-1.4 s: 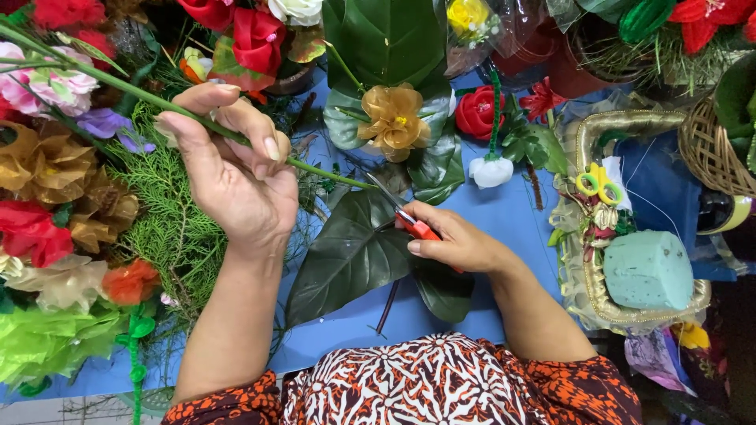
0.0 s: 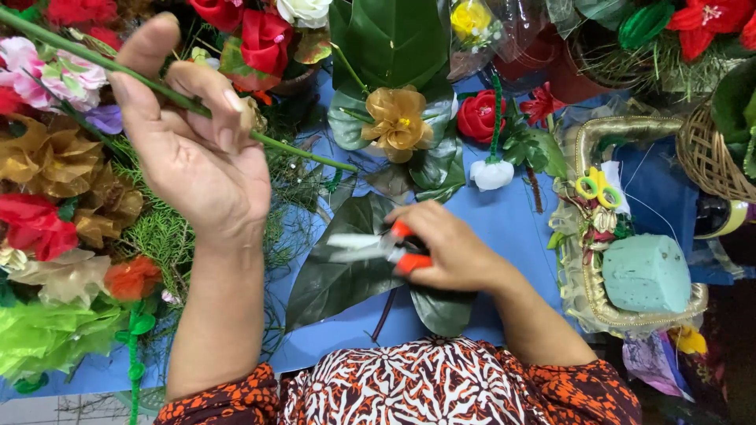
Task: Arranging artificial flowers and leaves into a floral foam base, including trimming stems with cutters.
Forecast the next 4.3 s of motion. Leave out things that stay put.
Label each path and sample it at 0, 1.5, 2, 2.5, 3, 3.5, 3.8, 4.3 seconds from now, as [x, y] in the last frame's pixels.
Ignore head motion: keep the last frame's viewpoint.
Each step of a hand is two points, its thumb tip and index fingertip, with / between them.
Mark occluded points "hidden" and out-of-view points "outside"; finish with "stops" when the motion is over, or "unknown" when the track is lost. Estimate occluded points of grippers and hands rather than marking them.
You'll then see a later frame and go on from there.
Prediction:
orange-handled pruning shears: [392, 247] [445, 230] [445, 229] [395, 255] [360, 253] [368, 263] stops
green stem with pointed end: [195, 106] [304, 154] [291, 159] [277, 162] [275, 168] [275, 165] [283, 166] [281, 163]
large dark green leaves: [357, 260] [437, 202] [473, 184] [498, 196] stops
brownish olive leaf: [390, 182] [388, 231] [373, 225] [398, 212] [406, 193] stops
white flower with fuzzy green stem: [491, 174] [520, 173] [531, 172] [539, 175] stops
left hand: [125, 79]/[171, 31] [306, 150]/[327, 148] [293, 146]/[311, 144] [291, 143]/[297, 140] [282, 142]/[300, 136] [285, 146]/[303, 139] [294, 148]/[312, 141] [292, 148]/[312, 141]
right hand: [400, 266]/[393, 233] [463, 252]/[457, 215] [463, 264]/[454, 213] [425, 279]/[414, 236] [377, 280]/[377, 227] [393, 222]/[383, 188] [391, 190]/[395, 162] [388, 176]/[401, 174]

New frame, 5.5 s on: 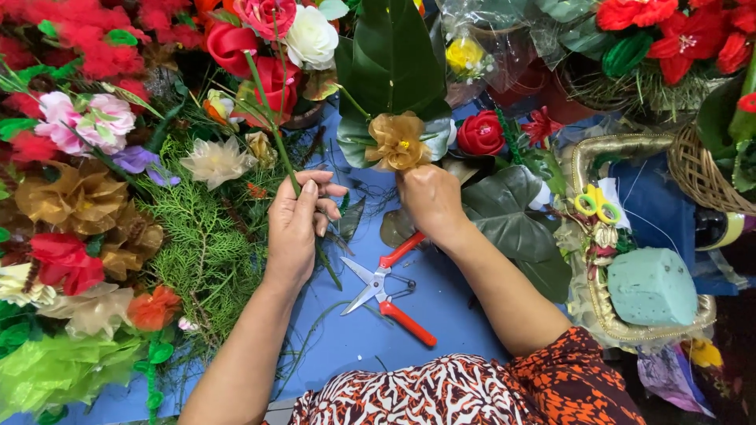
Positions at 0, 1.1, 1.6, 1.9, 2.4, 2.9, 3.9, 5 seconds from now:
orange-handled pruning shears: [382, 284] [382, 284] [382, 284] [382, 284] [389, 245] [407, 230] [393, 223] [386, 234]
green stem with pointed end: [301, 201] [298, 201] [298, 204] [299, 198] [281, 198] [331, 206] [343, 211] [358, 216]
left hand: [309, 183]/[327, 177] [293, 180]/[318, 165] [291, 182]/[312, 170] [290, 181]/[314, 165] [273, 181]/[295, 155] [341, 224]/[360, 191] [349, 218]/[368, 190] [357, 212]/[351, 204]
right hand: [399, 177]/[413, 189] [385, 250]/[397, 245] [408, 306]/[400, 241] [410, 296]/[402, 253] [412, 276]/[412, 225] [404, 268]/[423, 224] [388, 262]/[395, 188] [379, 263]/[381, 224]

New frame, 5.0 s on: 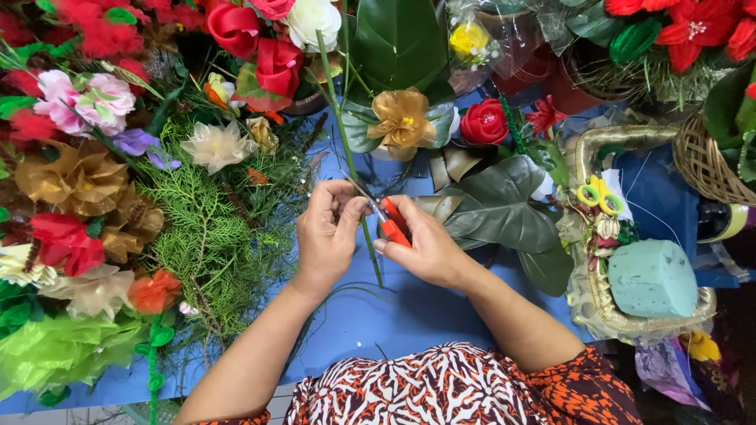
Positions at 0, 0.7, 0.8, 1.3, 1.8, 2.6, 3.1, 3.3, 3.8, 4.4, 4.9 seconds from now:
orange-handled pruning shears: [386, 220] [384, 215] [384, 214] [384, 209] [380, 208] [380, 215] [379, 219] [380, 221] [376, 238] [374, 247] [374, 247]
green stem with pointed end: [359, 201] [361, 210] [361, 212] [359, 205] [358, 203] [357, 208] [353, 214] [360, 240] [311, 205] [360, 200] [498, 158]
left hand: [358, 196]/[352, 189] [359, 195]/[362, 199] [359, 191]/[361, 196] [356, 193]/[362, 195] [354, 195]/[359, 202] [351, 195]/[357, 203] [349, 196]/[356, 207] [345, 199]/[352, 213] [288, 181]/[301, 181] [333, 177]/[345, 179] [381, 189]/[374, 180]
right hand: [379, 248]/[382, 210] [377, 247]/[378, 213] [374, 246]/[376, 214] [376, 238]/[374, 209] [373, 238]/[371, 216] [373, 246]/[376, 219] [374, 247]/[376, 225] [376, 243]/[376, 227] [390, 264]/[393, 230] [388, 242]/[399, 225] [464, 161]/[452, 163]

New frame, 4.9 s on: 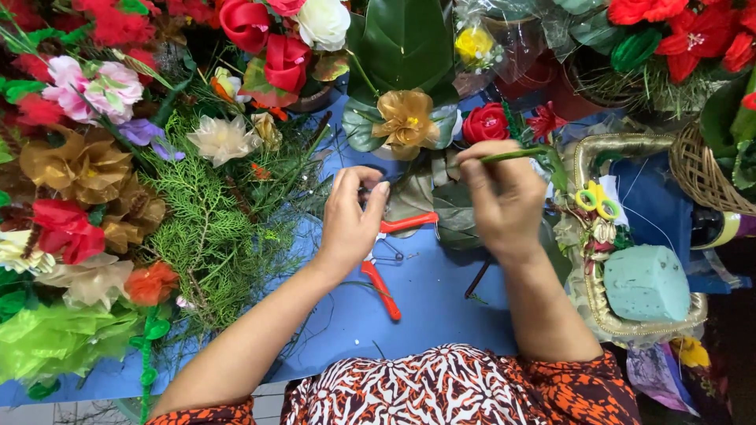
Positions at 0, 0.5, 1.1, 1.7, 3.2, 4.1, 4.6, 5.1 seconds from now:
green stem with pointed end: [502, 156] [519, 102] [472, 63] [455, 70] [444, 74] [442, 83] [443, 85] [449, 79]
gold flower and leaf arrangement: [405, 122] [405, 122] [407, 119] [406, 122] [408, 137] stops
left hand: [385, 185]/[378, 176] [391, 154]/[343, 134] [394, 149]/[357, 108] [393, 135]/[373, 113] [394, 143]/[368, 119] [399, 138]/[369, 122] [399, 141]/[371, 124] [391, 143]/[364, 127]
right hand: [469, 158]/[457, 160] [514, 99]/[498, 92] [463, 65]/[450, 66] [441, 78]/[431, 81] [425, 86]/[419, 89] [421, 100]/[419, 98] [422, 102]/[418, 99] [437, 86]/[430, 85]

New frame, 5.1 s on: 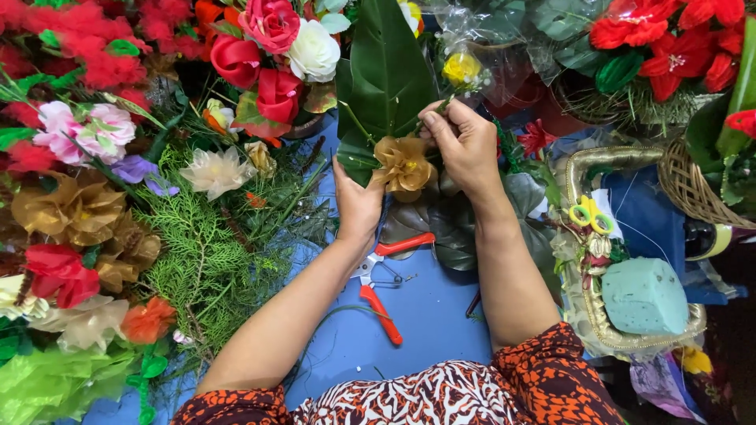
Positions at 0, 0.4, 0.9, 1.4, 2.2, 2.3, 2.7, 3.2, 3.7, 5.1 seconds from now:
green stem with side twigs: [308, 184] [308, 184] [308, 184] [308, 184] [308, 184] [308, 184] [308, 184] hidden hidden [272, 188]
left hand: [385, 168]/[358, 153] [393, 165]/[365, 150] [392, 167]/[363, 149] [381, 168]/[348, 143] [379, 188]/[363, 163] [387, 196]/[353, 180] [369, 222]/[369, 217] [306, 197]/[296, 187] [326, 198]/[309, 191] [282, 189]/[266, 152]
right hand: [428, 114]/[421, 113] [430, 113]/[424, 115] [423, 117]/[418, 117] [454, 123]/[452, 115] [442, 120]/[441, 93] [442, 120]/[441, 93] [457, 118]/[454, 98] [484, 113]/[475, 101] [474, 116]/[468, 102] [366, 320]/[381, 239]

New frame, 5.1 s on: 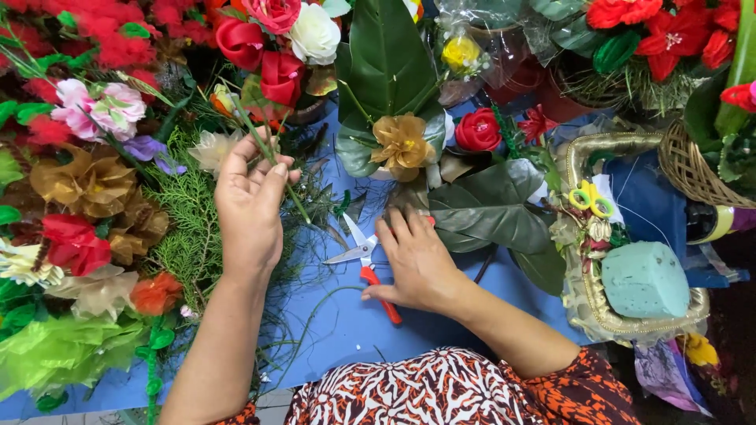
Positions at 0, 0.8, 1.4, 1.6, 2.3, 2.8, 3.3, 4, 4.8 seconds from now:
orange-handled pruning shears: [370, 254] [363, 253] [373, 249] [380, 231] [371, 238] stops
green stem with side twigs: [270, 158] [264, 155] [306, 181] [314, 183] [338, 188] [336, 188] [341, 187] stops
left hand: [282, 165]/[268, 130] [274, 169]/[266, 154] [307, 183]/[310, 181] [316, 186]/[319, 189] [335, 194]/[335, 210] [334, 195]/[334, 211] [335, 195]/[339, 205] [336, 197]/[340, 209] [338, 198]/[346, 208]
right hand: [365, 299]/[380, 221] [365, 283]/[368, 227] [368, 261]/[360, 227] [370, 248]/[362, 227] [359, 245]/[355, 244] [361, 243]/[360, 244] [357, 244]/[357, 242] stops

